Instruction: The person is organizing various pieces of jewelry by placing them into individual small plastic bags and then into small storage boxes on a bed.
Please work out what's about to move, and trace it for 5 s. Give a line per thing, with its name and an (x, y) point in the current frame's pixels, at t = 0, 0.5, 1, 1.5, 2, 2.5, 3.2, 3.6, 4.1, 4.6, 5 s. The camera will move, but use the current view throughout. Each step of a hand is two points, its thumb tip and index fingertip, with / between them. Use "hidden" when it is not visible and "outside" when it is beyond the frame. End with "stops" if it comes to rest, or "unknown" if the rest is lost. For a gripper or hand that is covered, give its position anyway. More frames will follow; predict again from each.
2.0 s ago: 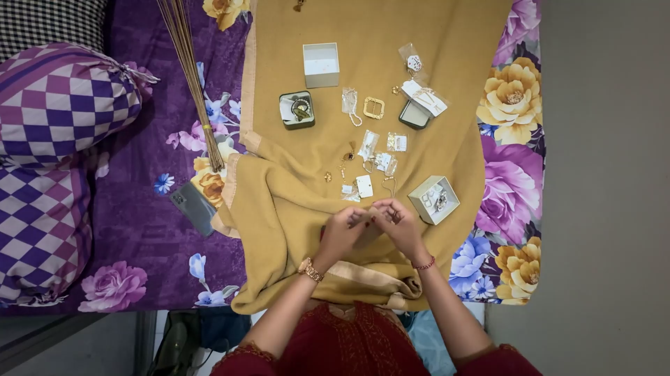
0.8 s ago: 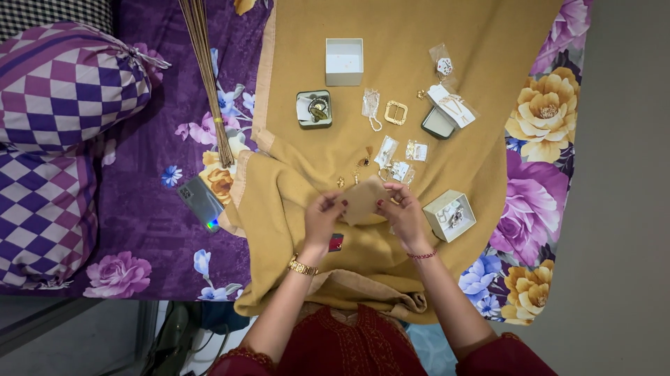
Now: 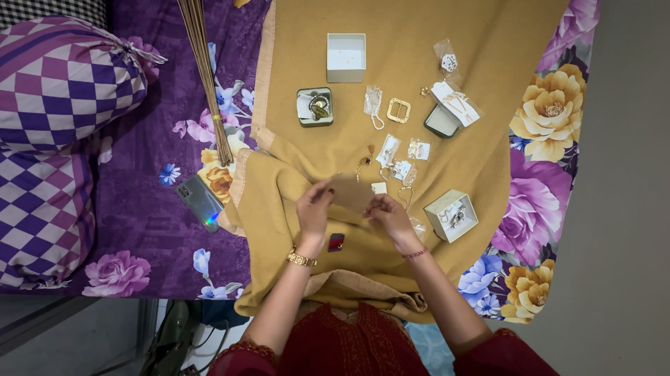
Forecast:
brown earring card: (351, 194) (338, 200) (337, 197) (339, 201) (348, 212) (369, 239) (382, 266) (391, 278) (398, 287) stops
dark and amber drop earring: (366, 159) (366, 159) (371, 165) (378, 168) (388, 172) (407, 234) (415, 295) (414, 310) (416, 312) (420, 310) (420, 316)
left hand: (332, 192)/(330, 180) (323, 190)/(322, 177) (323, 186)/(322, 175) (326, 190)/(325, 178) (333, 200)/(334, 187) (360, 223)/(362, 208) (374, 247)/(377, 230) (385, 257)/(386, 241) (391, 272)/(397, 262) (398, 282)/(407, 271) (402, 286)/(411, 276)
right hand: (370, 212)/(370, 204) (376, 180)/(371, 174) (371, 176)/(371, 170) (369, 181)/(369, 177) (396, 177)/(400, 174) (405, 231)/(410, 212) (420, 268)/(409, 259) (420, 276)/(422, 268) (420, 277)/(424, 272) (423, 273)/(428, 269) (425, 277)/(429, 275)

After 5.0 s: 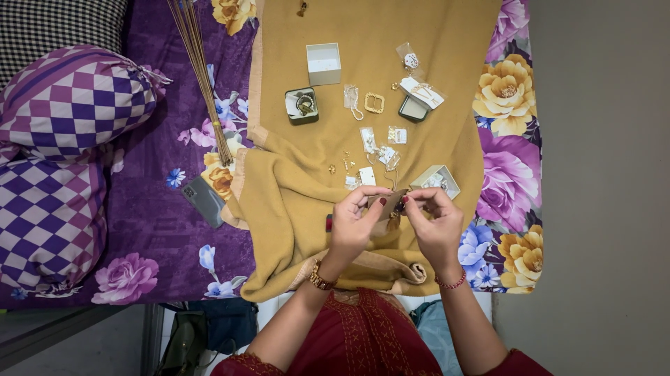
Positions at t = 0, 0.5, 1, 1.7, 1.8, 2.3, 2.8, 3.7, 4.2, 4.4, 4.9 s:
brown earring card: (385, 210) (380, 204) (359, 183) (330, 144) (323, 135) (295, 112) (295, 107) (313, 110) (348, 150) (360, 180) (369, 211)
dark and amber drop earring: (399, 208) (390, 207) (369, 178) (332, 142) (325, 137) (296, 112) (297, 108) (318, 108) (345, 154) hidden hidden
dark and amber drop earring: (301, 9) (301, 9) (301, 9) (301, 9) (301, 9) (301, 9) (303, 9) (347, 97) (365, 148) (373, 173) (382, 207)
left hand: (385, 203)/(392, 191) (383, 199)/(389, 189) (350, 169)/(356, 159) (315, 129)/(316, 123) (307, 126)/(307, 119) (278, 105)/(283, 100) (281, 103)/(285, 97) (293, 103)/(302, 93) (327, 136)/(345, 131) (351, 162)/(370, 149) (378, 194)/(388, 181)
right hand: (406, 198)/(408, 194) (396, 196)/(396, 192) (371, 180)/(372, 163) (346, 148)/(344, 144) (344, 126)/(342, 122) (313, 25)/(310, 13) (295, 42)/(294, 9) (352, 90)/(357, 94) (371, 147)/(371, 138) (382, 166)/(382, 160) (390, 183)/(397, 172)

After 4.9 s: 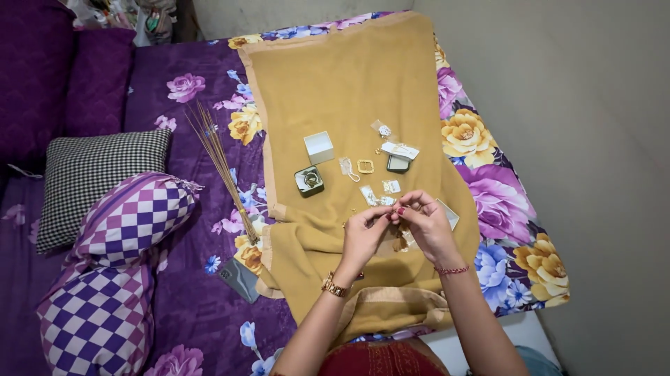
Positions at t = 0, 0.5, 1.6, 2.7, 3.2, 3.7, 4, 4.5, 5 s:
brown earring card: (389, 235) (371, 218) (375, 220) (374, 220) (376, 223) (378, 222) (378, 222) (382, 225) (403, 214)
dark and amber drop earring: (399, 232) (387, 215) hidden hidden hidden (386, 225) (386, 225) hidden hidden
left hand: (392, 219)/(397, 208) (360, 211)/(362, 181) (366, 208)/(365, 195) (367, 210)/(365, 198) (369, 208)/(369, 199) (374, 210)/(374, 202) (374, 209)/(373, 202) (378, 213)/(379, 204) (394, 208)/(396, 199)
right hand: (399, 210)/(401, 201) (387, 212)/(386, 198) (383, 207)/(383, 202) (383, 209)/(375, 207) (380, 212)/(377, 203) (384, 207)/(383, 201) (384, 207)/(383, 201) (383, 213)/(383, 208) (401, 211)/(404, 203)

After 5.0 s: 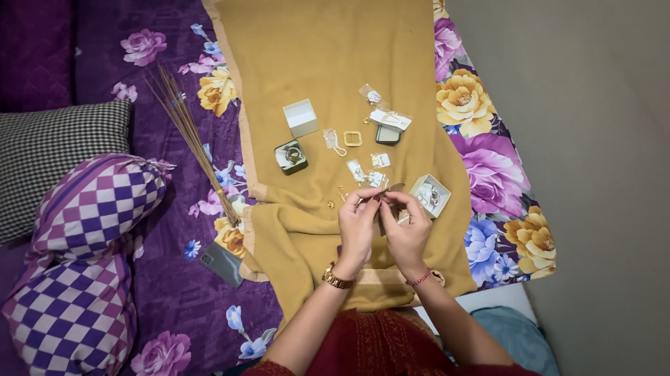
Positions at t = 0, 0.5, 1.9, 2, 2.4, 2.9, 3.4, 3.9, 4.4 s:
brown earring card: (386, 206) (431, 192) (430, 203) (431, 201) (429, 192) (435, 197) stops
white card with gold earrings: hidden (366, 203) (366, 203) (366, 203) (366, 203) (366, 203) (366, 203) (365, 201) (387, 187)
left hand: (377, 198)/(379, 188) (419, 189)/(421, 179) (397, 219)/(396, 212) (395, 219)/(393, 212) (377, 222)/(378, 219) (353, 228)/(356, 234) (349, 234)/(349, 237) (349, 236)/(348, 238) (386, 206)/(375, 186)
right hand: (384, 202)/(387, 195) (435, 192)/(442, 174) (441, 196)/(448, 185) (449, 190)/(452, 184) (428, 177)/(426, 181) (383, 199)/(380, 201) (372, 227)/(362, 214) (370, 206)/(364, 201) (393, 195)/(384, 189)

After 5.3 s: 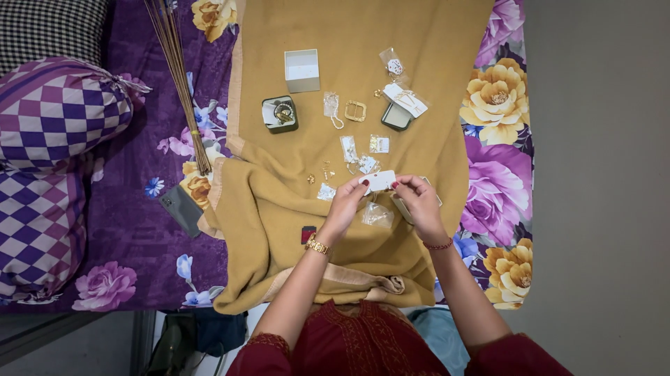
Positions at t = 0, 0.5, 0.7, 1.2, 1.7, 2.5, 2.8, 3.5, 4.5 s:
white card with gold earrings: (379, 182) (389, 183) (391, 184) (399, 185) (428, 200) (411, 209) stops
beaded chain bracelet: (373, 185) (373, 185) (373, 185) (373, 185) (373, 185) (373, 185) (373, 185) (351, 171) (401, 179)
left hand: (368, 183)/(373, 173) (374, 181)/(382, 173) (373, 183)/(382, 173) (379, 185)/(385, 176) (366, 197)/(371, 188) (329, 212)/(329, 208) (322, 202)/(322, 198) (334, 208)/(332, 203) (328, 203)/(334, 197)
right hand: (395, 182)/(393, 178) (405, 186)/(403, 184) (407, 188)/(405, 185) (417, 187)/(414, 184) (440, 206)/(440, 204) (375, 199)/(371, 191) (368, 208)/(368, 202) (354, 170)/(355, 169) (406, 169)/(401, 161)

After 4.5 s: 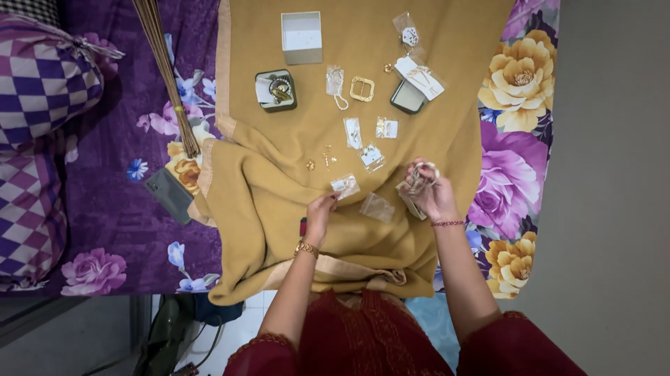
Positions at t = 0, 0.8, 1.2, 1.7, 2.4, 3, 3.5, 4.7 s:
empty clear plastic bag: (377, 207) (361, 220) (366, 221) (369, 228) (366, 232) (370, 240) (370, 233) (379, 233)
beaded chain bracelet: (415, 180) (376, 228) (386, 247) (384, 257) (388, 252) (383, 240) (384, 234) (382, 229)
left hand: (332, 199)/(339, 193) (358, 242)/(349, 228) (365, 230)/(358, 212) (349, 225)/(345, 215) (358, 232)/(355, 219) (368, 246)/(370, 234) (369, 237)/(374, 231) (372, 231)/(374, 227)
right hand: (421, 169)/(416, 161) (372, 214)/(374, 213) (379, 230)/(378, 227) (374, 244)/(372, 235) (381, 231)/(379, 244) (373, 240)/(375, 240) (374, 231)/(376, 233) (388, 225)/(383, 220)

